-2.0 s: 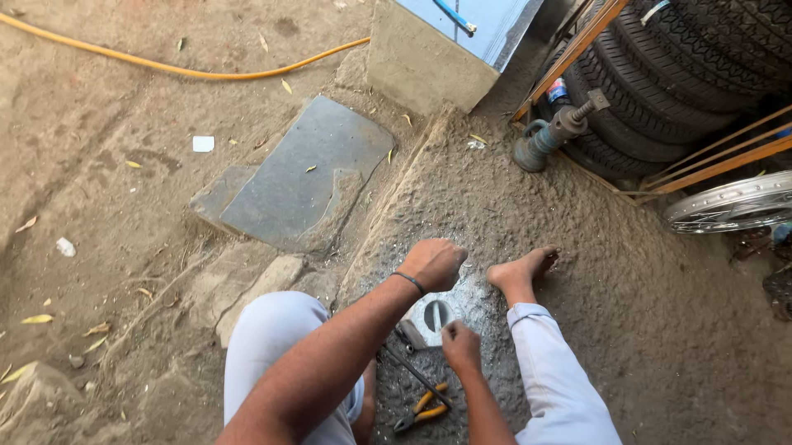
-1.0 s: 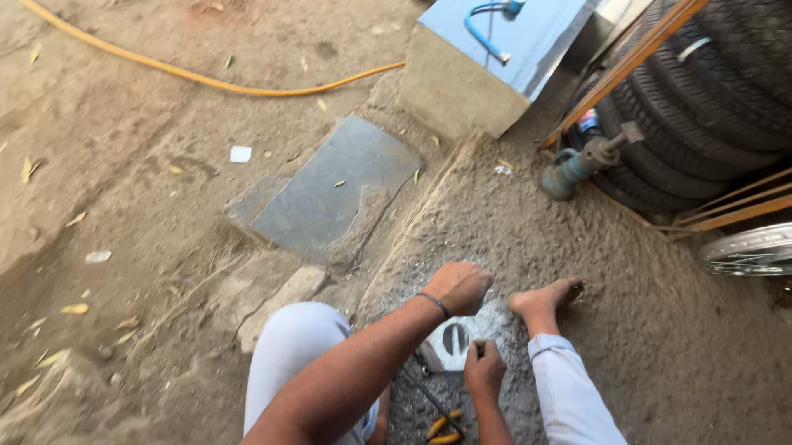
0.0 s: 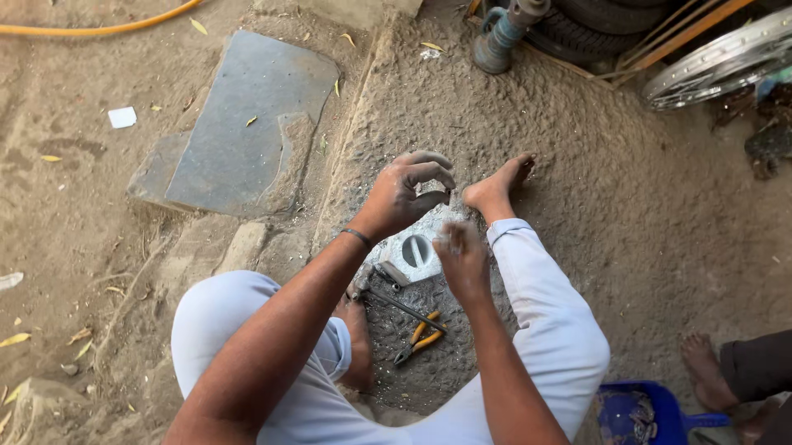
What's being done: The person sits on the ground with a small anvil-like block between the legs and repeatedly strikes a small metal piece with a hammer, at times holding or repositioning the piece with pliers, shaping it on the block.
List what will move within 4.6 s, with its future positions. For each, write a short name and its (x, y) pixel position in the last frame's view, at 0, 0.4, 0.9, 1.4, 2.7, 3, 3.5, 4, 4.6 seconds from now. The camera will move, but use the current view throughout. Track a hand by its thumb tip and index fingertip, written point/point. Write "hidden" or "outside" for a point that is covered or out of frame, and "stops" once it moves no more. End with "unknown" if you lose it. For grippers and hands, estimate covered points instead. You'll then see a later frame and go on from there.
short metal stem: (447, 195) (445, 188) (424, 165) (423, 160) (444, 209) (425, 203) hidden hidden hidden
left hand: (446, 198)/(449, 187) (443, 196)/(445, 186) (422, 167)/(424, 150) (419, 156)/(425, 138) (450, 220)/(443, 201) (430, 211)/(424, 198) (377, 213)/(373, 201) (363, 212)/(359, 202) (370, 227)/(367, 217)
right hand: (437, 236)/(444, 233) (422, 265)/(426, 257) (420, 265)/(423, 262) (417, 266)/(420, 266) (513, 236)/(503, 245) (668, 298)/(659, 299) (485, 419)/(479, 432) (529, 413)/(528, 421) (487, 379)/(503, 381)

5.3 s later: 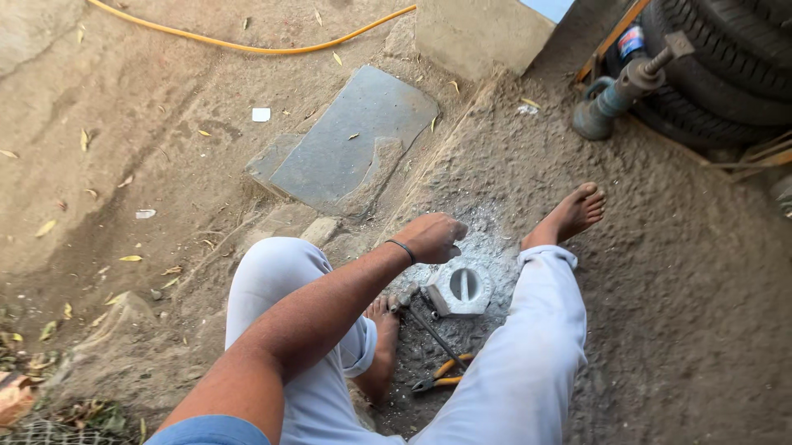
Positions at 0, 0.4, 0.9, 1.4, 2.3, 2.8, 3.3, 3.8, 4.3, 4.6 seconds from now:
ball-peen hammer: (423, 324) (423, 324) (423, 324) (423, 324) (423, 324) (423, 324) (423, 324) (429, 318) (478, 306) (470, 298)
curved metal piece: hidden hidden (743, 409) (496, 302) (500, 272) (503, 253) (509, 254) (462, 237) (451, 259) (450, 273)
left hand: (457, 251)/(453, 242) (463, 255)/(463, 246) (467, 262)/(469, 252) (471, 301)/(484, 301) (471, 280)/(474, 279) (490, 250)/(490, 254) (493, 250)/(493, 257) (455, 234)/(446, 237) (445, 255)/(441, 256) (438, 267)/(436, 274)
right hand: (534, 395)/(541, 405) (569, 424)/(568, 436) (719, 396)/(711, 401) (490, 306)/(498, 308) (496, 304)/(497, 308) (450, 322)/(459, 327) (413, 339)/(430, 324) (414, 323)/(421, 331) (460, 311)/(464, 329) (453, 307)/(461, 326)

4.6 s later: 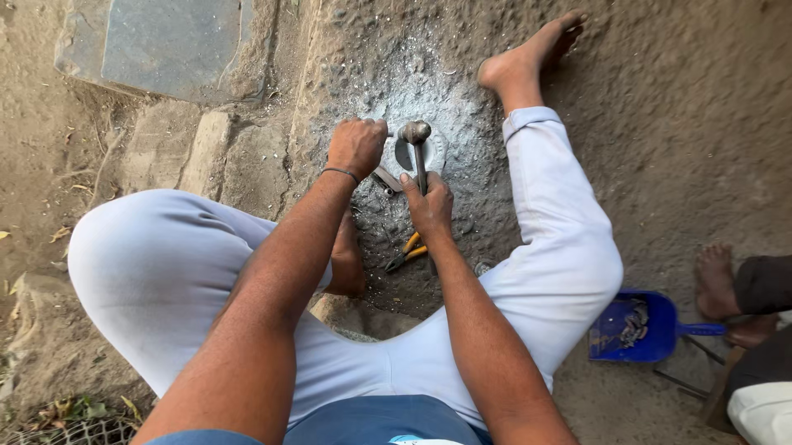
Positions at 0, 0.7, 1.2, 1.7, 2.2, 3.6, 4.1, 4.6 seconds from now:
ball-peen hammer: (420, 163) (406, 157) (436, 120) (410, 145) (400, 157) (519, 150) (547, 150) (523, 146)
curved metal piece: (390, 135) (388, 140) (390, 139) (394, 135) (389, 137) (399, 131) (414, 143) (399, 141)
left hand: (373, 132)/(373, 140) (380, 139)/(381, 136) (378, 130)/(382, 132) (378, 132)/(383, 129) (376, 133)/(382, 131) (393, 127)/(392, 118) (405, 135)/(410, 128) (399, 135)/(400, 121)
right hand: (402, 178)/(417, 194) (401, 173)/(403, 186) (437, 147)/(428, 157) (414, 158)/(414, 176) (400, 167)/(407, 182) (493, 164)/(489, 188) (491, 154)/(484, 179) (473, 152)/(467, 176)

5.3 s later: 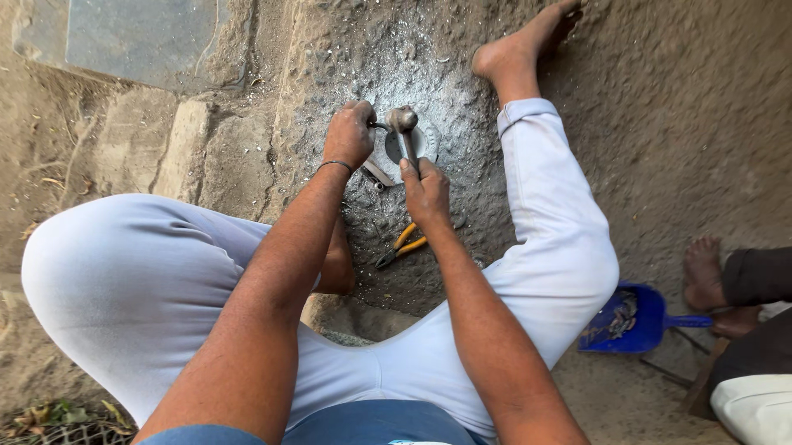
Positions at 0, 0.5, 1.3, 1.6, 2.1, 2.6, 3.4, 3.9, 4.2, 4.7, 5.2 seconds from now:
ball-peen hammer: (407, 146) (403, 146) (434, 133) (421, 119) (415, 131) (408, 144) (477, 101) (426, 128) (402, 151) (445, 102) (405, 150)
right hand: (404, 160)/(407, 177) (394, 158)/(403, 174) (421, 143)/(412, 158) (414, 135)/(416, 162) (407, 150)/(403, 174) (402, 156)/(400, 177) (448, 142)/(442, 156) (414, 150)/(413, 173) (392, 167)/(396, 187) (427, 137)/(422, 158) (395, 169)/(400, 189)

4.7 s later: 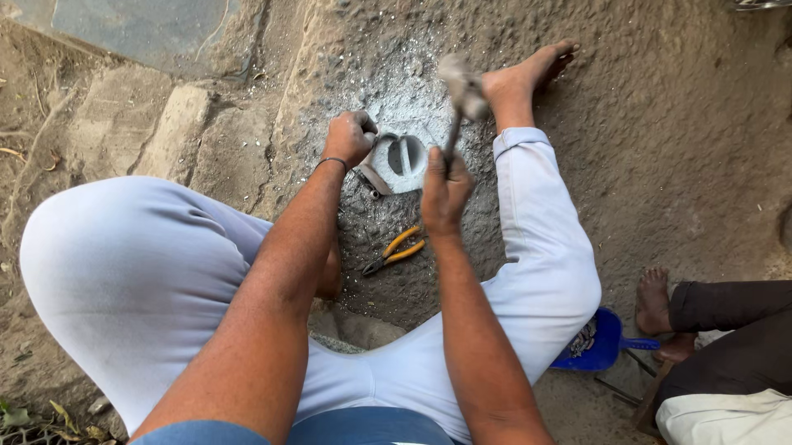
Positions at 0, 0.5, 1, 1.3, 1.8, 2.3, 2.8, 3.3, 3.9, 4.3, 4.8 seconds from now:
ball-peen hammer: (454, 124) (403, 163) (439, 142) (406, 156) (404, 158) (399, 164) (402, 164) (439, 142) (401, 162) (431, 141) (445, 128)
left hand: (369, 131)/(376, 130) (383, 144)/(375, 136) (373, 138)/(373, 135) stops
right hand: (434, 154)/(426, 173) (391, 180)/(393, 200) (416, 166)/(413, 186) (399, 177)/(398, 197) (398, 174)/(399, 196) (393, 180)/(395, 201) (393, 177)/(393, 196) (419, 161)/(413, 183) (391, 182)/(395, 200) (415, 165)/(413, 189) (430, 157)/(425, 183)

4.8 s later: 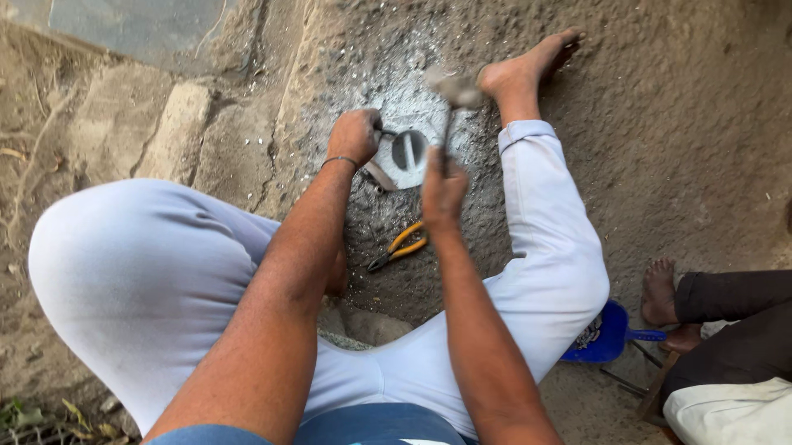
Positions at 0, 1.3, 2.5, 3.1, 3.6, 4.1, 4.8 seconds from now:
ball-peen hammer: (448, 121) (416, 153) (420, 150) (407, 161) (409, 161) (400, 168) (438, 144)
right hand: (433, 151)/(428, 177) (406, 175)/(406, 194) (408, 174)/(407, 196) (402, 180)/(403, 199) (399, 180)/(402, 199) (392, 187)/(395, 204) (417, 169)/(413, 186)

